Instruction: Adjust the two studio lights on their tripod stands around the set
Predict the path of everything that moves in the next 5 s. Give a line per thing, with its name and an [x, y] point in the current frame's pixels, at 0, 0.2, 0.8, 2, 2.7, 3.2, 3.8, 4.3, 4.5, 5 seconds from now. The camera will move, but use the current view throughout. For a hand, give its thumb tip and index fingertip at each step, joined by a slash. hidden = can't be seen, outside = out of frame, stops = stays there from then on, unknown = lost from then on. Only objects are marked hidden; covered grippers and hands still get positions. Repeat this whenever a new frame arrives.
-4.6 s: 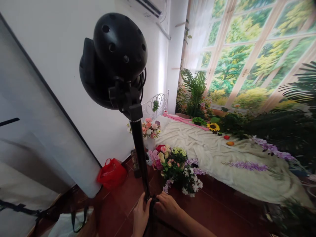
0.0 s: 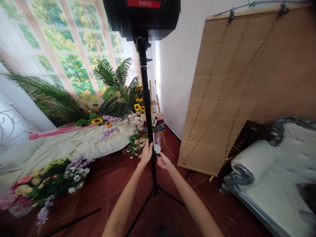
black ZHEYU studio light on stand: [143, 17] [143, 17] [142, 17] [144, 65] [148, 106] stops
left hand: [152, 143]/[151, 139] [151, 135]/[150, 130] [153, 116]/[148, 109] [155, 136]/[151, 131] [155, 151]/[151, 147] [155, 150]/[153, 149] [155, 149]/[154, 147] [155, 151]/[154, 148] [153, 152]/[152, 148] [153, 152]/[152, 148]
right hand: [158, 152]/[159, 156] [157, 152]/[160, 156] [158, 155]/[160, 157] [159, 157]/[159, 157] [161, 157]/[158, 156] [161, 157]/[158, 156] [160, 156]/[159, 156] [159, 154]/[159, 155] [155, 150]/[157, 148] [149, 147]/[150, 147]

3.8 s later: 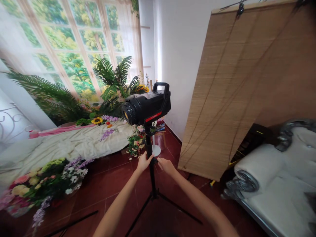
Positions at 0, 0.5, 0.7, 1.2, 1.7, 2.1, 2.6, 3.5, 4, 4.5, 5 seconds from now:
black ZHEYU studio light on stand: [147, 107] [147, 108] [147, 108] [149, 106] [146, 84] [141, 34] [140, 18] [138, 14] [137, 11] stops
left hand: [153, 155]/[152, 153] [152, 157]/[152, 153] [150, 159]/[149, 154] [150, 159]/[150, 154] [149, 149]/[148, 145] [149, 139]/[146, 133] [150, 142]/[148, 136] stops
right hand: [158, 163]/[158, 163] [157, 160]/[158, 162] [153, 156]/[155, 153] [146, 153]/[148, 152] [145, 144]/[146, 142] [141, 125]/[144, 124] [140, 110]/[143, 110] [155, 161]/[155, 154] [156, 159]/[158, 158] [157, 157]/[158, 159] [158, 162]/[158, 161]

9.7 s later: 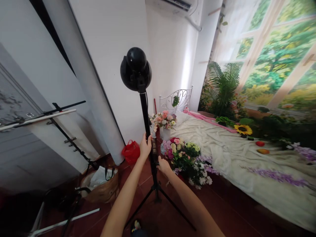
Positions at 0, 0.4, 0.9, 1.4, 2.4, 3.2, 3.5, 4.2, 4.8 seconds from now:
round black studio lamp on stand: [136, 70] [136, 70] [135, 73] [135, 71] [134, 71] [134, 71] [134, 71] [135, 102] [141, 119]
left hand: [151, 136]/[150, 133] [151, 137]/[150, 134] [150, 137]/[149, 134] [150, 137]/[150, 135] [150, 136]/[149, 133] [150, 136]/[150, 134] [150, 136]/[149, 134] [152, 151]/[151, 146] [152, 160]/[152, 156]
right hand: [159, 166]/[159, 159] [159, 167]/[158, 159] [160, 168]/[156, 164] [159, 166]/[156, 162] [156, 166]/[158, 164] [155, 167]/[159, 167] [155, 165]/[157, 165] [152, 148]/[154, 142] [148, 153]/[150, 150]

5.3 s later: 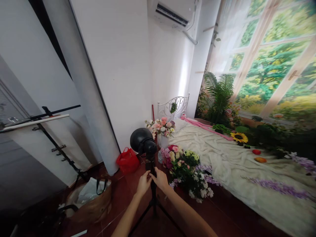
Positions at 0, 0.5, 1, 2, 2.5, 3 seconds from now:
round black studio lamp on stand: [143, 143] [145, 148] [144, 148] [144, 124] [144, 92] [144, 73]
left hand: [151, 177]/[153, 172] [152, 176]/[153, 172] [153, 177]/[153, 171] [154, 176]/[154, 170] [155, 170]/[153, 165] [153, 164]/[152, 158]
right hand: [151, 174]/[153, 171] [151, 173]/[152, 169] [153, 177]/[153, 173] [149, 159]/[151, 156] [145, 132]/[149, 130] [142, 119]/[147, 116]

